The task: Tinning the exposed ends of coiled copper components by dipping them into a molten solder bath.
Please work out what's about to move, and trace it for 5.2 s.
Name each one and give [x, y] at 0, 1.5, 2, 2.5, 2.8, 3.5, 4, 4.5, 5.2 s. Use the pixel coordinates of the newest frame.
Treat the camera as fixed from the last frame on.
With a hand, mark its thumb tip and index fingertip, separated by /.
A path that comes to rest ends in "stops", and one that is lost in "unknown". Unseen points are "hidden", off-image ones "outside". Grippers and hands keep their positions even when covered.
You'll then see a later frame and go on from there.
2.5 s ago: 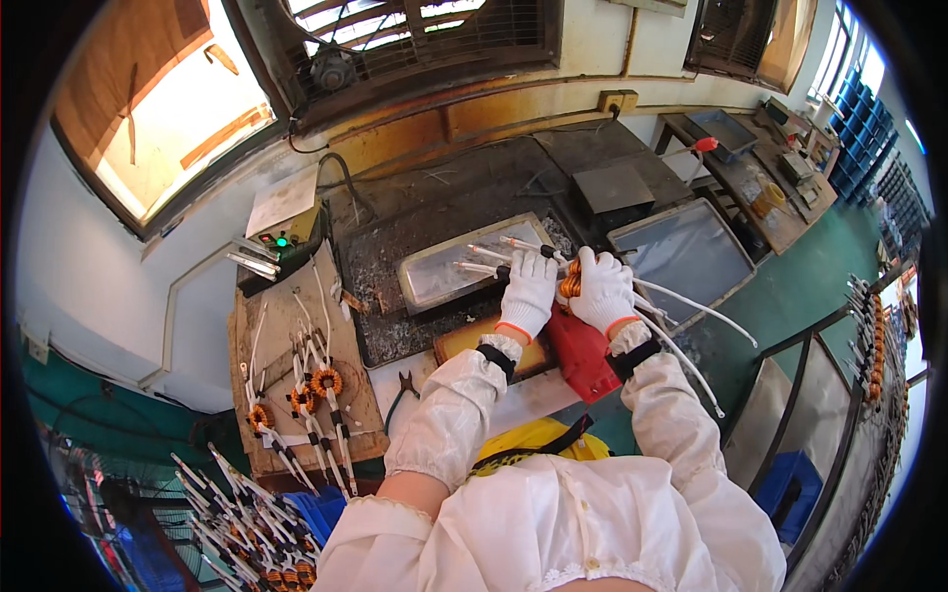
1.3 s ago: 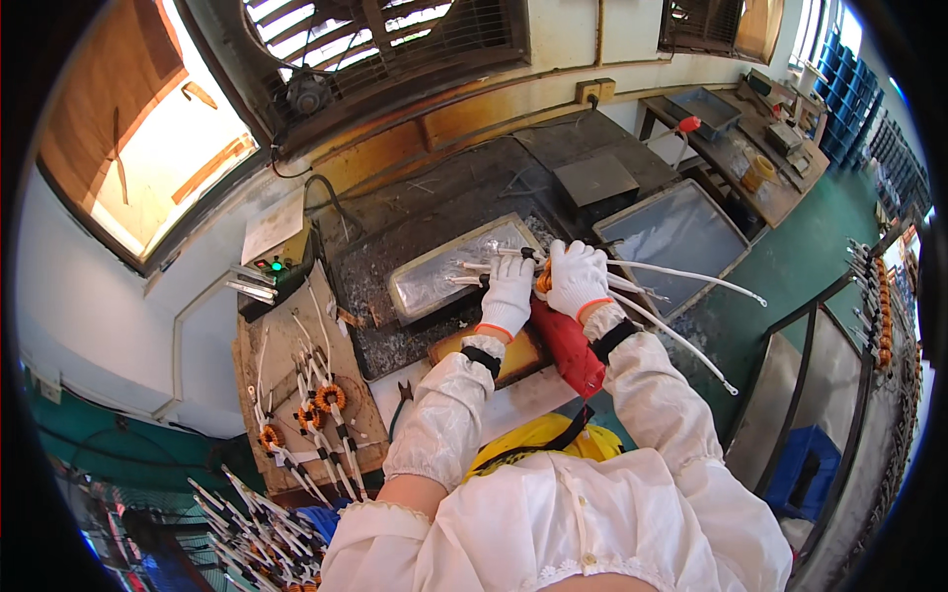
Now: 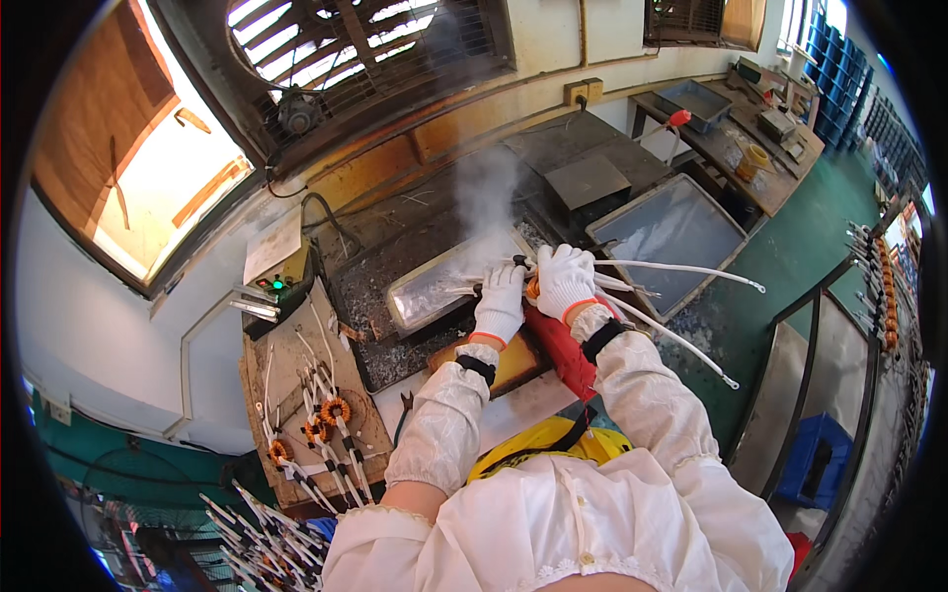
pair of copper coils with white leads: [533, 286] [535, 286] [539, 284] [543, 284] [547, 283] [586, 301] [622, 329] [622, 321] [613, 314]
left hand: [519, 302]/[520, 269] [520, 299]/[521, 268] [517, 295]/[523, 268] [521, 293]/[524, 267] [524, 290]/[527, 264] [575, 382]/[579, 351] [579, 396]/[587, 365] [578, 391]/[589, 359] [628, 320]/[643, 287]
right hand: [542, 284]/[549, 258] [540, 287]/[553, 257] [542, 290]/[556, 262] [549, 293]/[560, 264] [549, 295]/[563, 264] [577, 316]/[597, 280] [604, 336]/[647, 309] [606, 324]/[646, 305] [597, 319]/[634, 298]

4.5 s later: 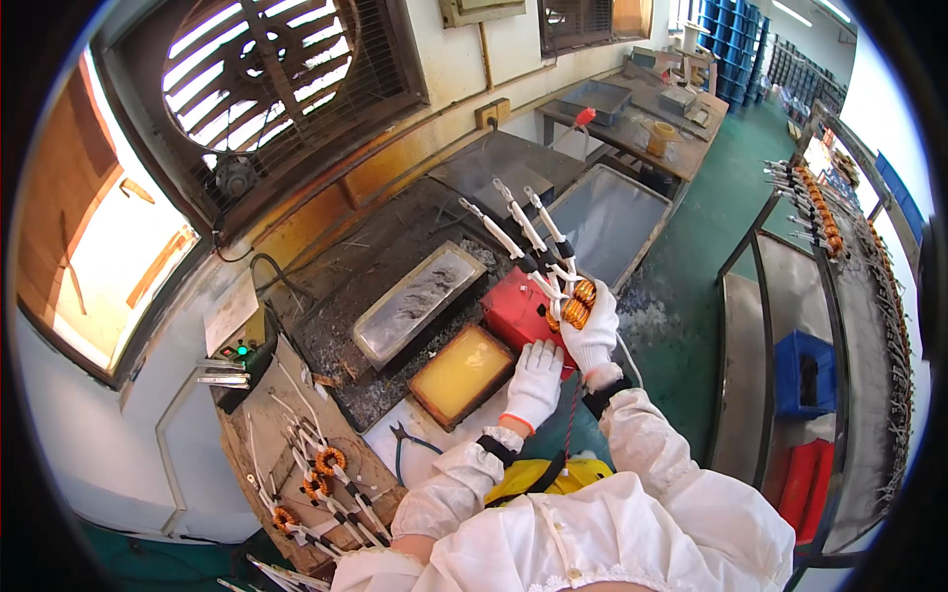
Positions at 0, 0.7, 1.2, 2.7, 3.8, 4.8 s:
pair of copper coils with white leads: [578, 303] [568, 297] [565, 298] [567, 304] [565, 308] [553, 308]
left hand: [556, 379]/[557, 348] [583, 296]/[588, 263] [576, 298]/[569, 271] [562, 299]/[549, 265] [579, 290]/[571, 276] [573, 373]/[571, 360]
right hand: [564, 311]/[595, 282] [555, 308]/[583, 280] [549, 310]/[579, 282] [560, 304]/[581, 279] [558, 307]/[572, 286] [533, 319]/[572, 282]

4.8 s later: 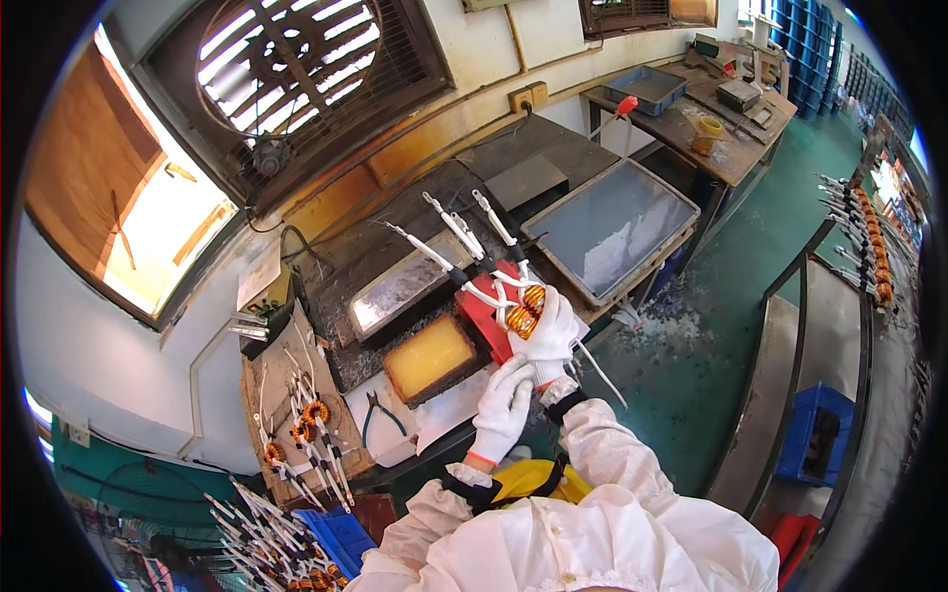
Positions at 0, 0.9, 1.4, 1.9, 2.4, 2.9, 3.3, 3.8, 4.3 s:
pair of copper coils with white leads: [526, 311] [545, 315] [578, 309] [659, 319] [682, 308] [669, 284] [665, 279] [736, 288] [850, 344]
left hand: [526, 382]/[528, 368] [509, 309]/[517, 295] [547, 297]/[557, 285] [639, 315]/[653, 311] [667, 314]/[679, 310] [663, 288]/[677, 285] [659, 282]/[675, 281] [730, 289]/[742, 294] [832, 346]/[838, 351]
right hand: [506, 318]/[549, 287] [521, 325]/[556, 290] [560, 317]/[597, 281] [649, 329]/[681, 293] [684, 315]/[705, 284] [681, 283]/[684, 257] [678, 277]/[678, 253] [750, 283]/[760, 258] [850, 349]/[864, 326]

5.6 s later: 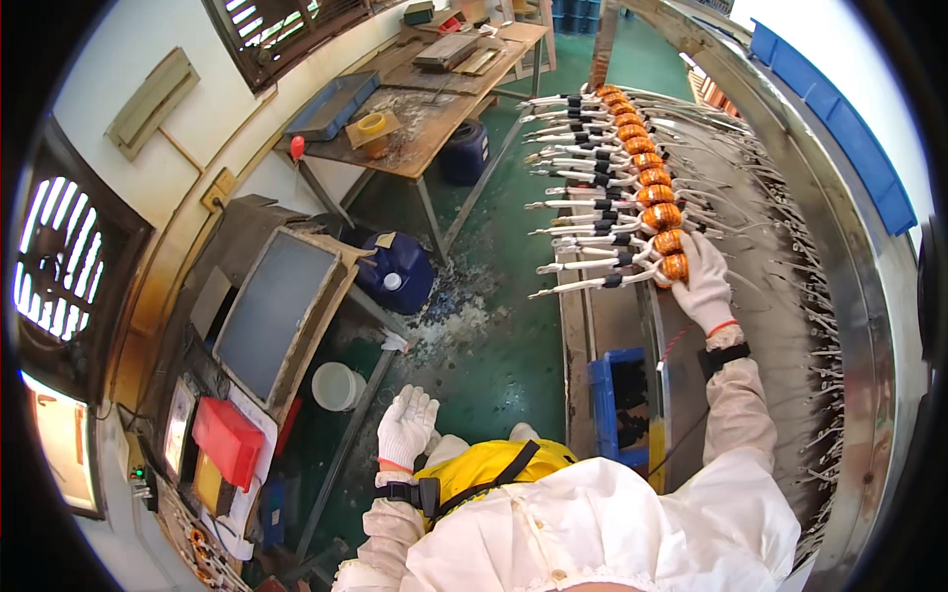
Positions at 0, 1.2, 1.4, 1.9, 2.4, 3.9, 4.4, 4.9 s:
copper ring coil with white leads: [198, 539] [198, 539] [198, 539] [198, 539] [209, 534] [216, 539] [237, 443] [245, 431]
left hand: [397, 396]/[409, 385] [403, 568]/[406, 568] [421, 563]/[425, 566] [277, 568]/[281, 563] [225, 537]/[231, 544] [229, 543]/[234, 537] [241, 524]/[252, 519] [216, 482]/[222, 465]
right hand: [678, 282]/[687, 234] [300, 459]/[289, 461] [270, 461]/[259, 465] [234, 476]/[223, 480] [244, 508]/[234, 507] [211, 538]/[199, 535] [240, 444]/[222, 437] [245, 435]/[226, 429]

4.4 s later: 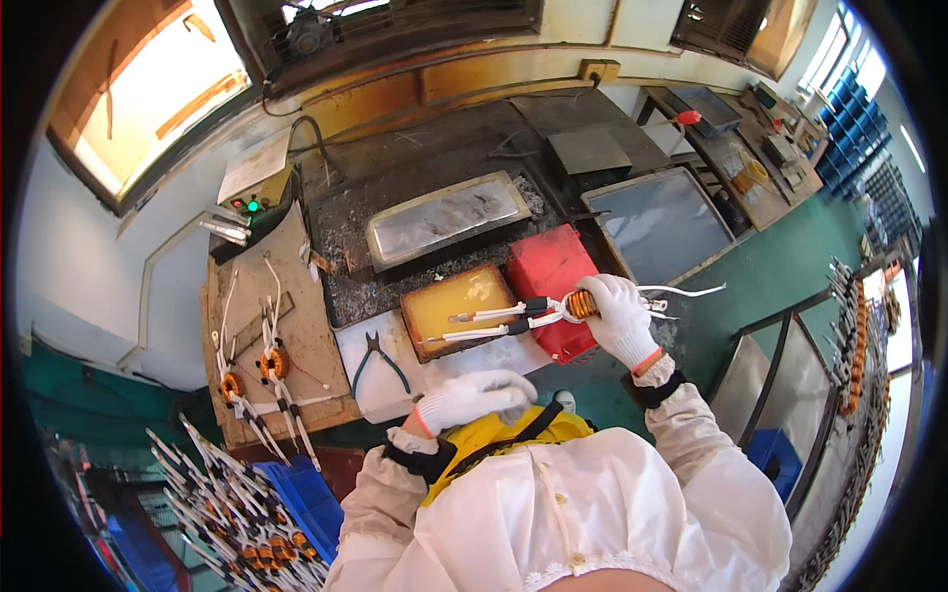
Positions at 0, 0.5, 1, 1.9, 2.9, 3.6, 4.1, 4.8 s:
copper ring coil with white leads: [582, 303] [578, 297] [590, 292] [601, 295] [587, 293] [578, 295] stops
copper ring coil with white leads: [274, 364] [274, 364] [274, 364] [281, 364] [347, 365] [564, 243] [576, 254] [573, 266]
left hand: [521, 398]/[530, 398] [484, 318]/[493, 303] [472, 362]/[480, 357] [298, 365]/[279, 363] [366, 377]/[340, 345] [553, 276]/[547, 236] [567, 274]/[556, 257] [565, 320]/[549, 251]
right hand: [593, 310]/[584, 286] [589, 302]/[578, 280] [601, 296]/[586, 275] [612, 311]/[610, 270] [589, 302]/[600, 228] [681, 278]/[669, 253] [629, 310]/[629, 284] [577, 302]/[578, 244]

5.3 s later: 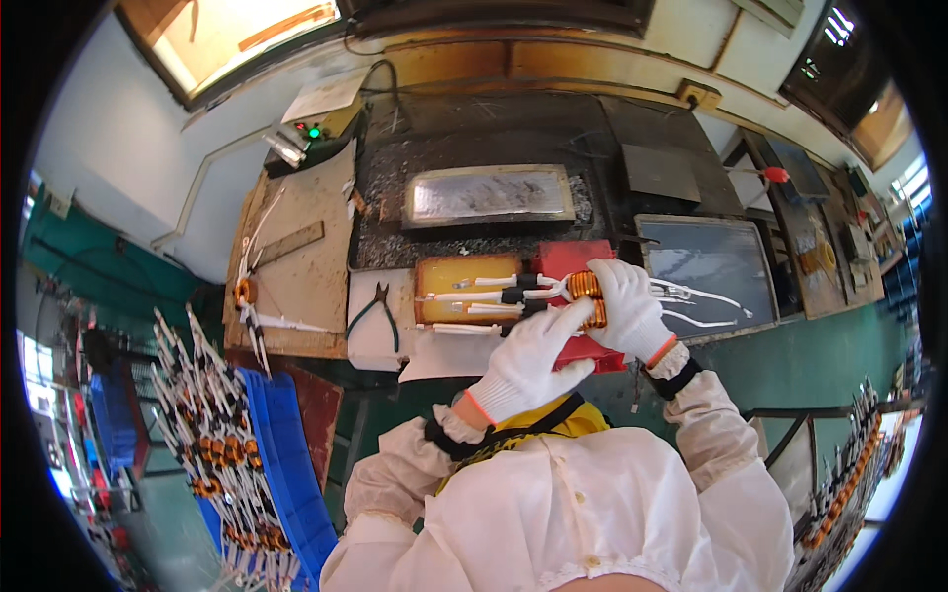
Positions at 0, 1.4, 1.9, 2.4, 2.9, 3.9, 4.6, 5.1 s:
copper ring coil with white leads: [591, 312] [586, 307] [585, 308] [586, 305] [584, 302] [574, 303] [574, 304] [591, 307]
left hand: [585, 363]/[583, 309] [467, 295]/[470, 284] [479, 317]/[482, 313] [542, 296]/[539, 282] [546, 297]/[538, 284] [542, 299]/[535, 285] [541, 299]/[535, 285] [553, 295]/[546, 281]

